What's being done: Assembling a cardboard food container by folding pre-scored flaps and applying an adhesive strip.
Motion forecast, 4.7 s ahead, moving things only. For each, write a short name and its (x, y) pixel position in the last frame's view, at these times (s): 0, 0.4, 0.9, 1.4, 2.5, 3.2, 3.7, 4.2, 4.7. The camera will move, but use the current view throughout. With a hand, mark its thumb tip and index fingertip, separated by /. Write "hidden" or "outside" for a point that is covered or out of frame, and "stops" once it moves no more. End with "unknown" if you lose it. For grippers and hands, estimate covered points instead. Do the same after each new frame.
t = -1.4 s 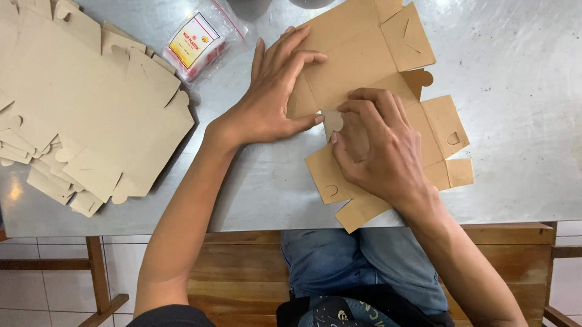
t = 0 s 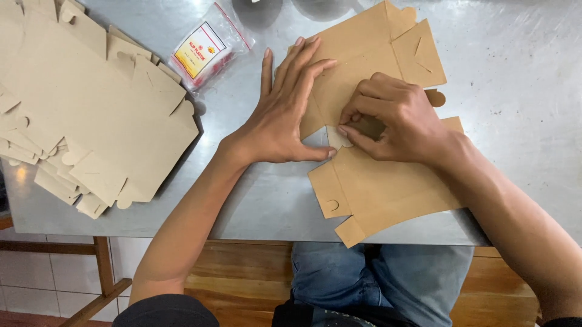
left hand: (336, 154)/(335, 64) (332, 133)/(338, 67) (333, 149)/(337, 71) (337, 144)/(336, 70) (336, 151)/(341, 74) (336, 137)/(339, 72) (335, 132)/(341, 72) (334, 151)/(348, 112) (327, 133)/(327, 126)
right hand: (339, 122)/(348, 122) (339, 122)/(348, 123) (339, 120)/(346, 120) (339, 119)/(345, 117) (340, 119)/(348, 116) (340, 118)/(348, 116) (341, 118)/(347, 115) (438, 84)/(402, 82) (451, 92)/(426, 91)

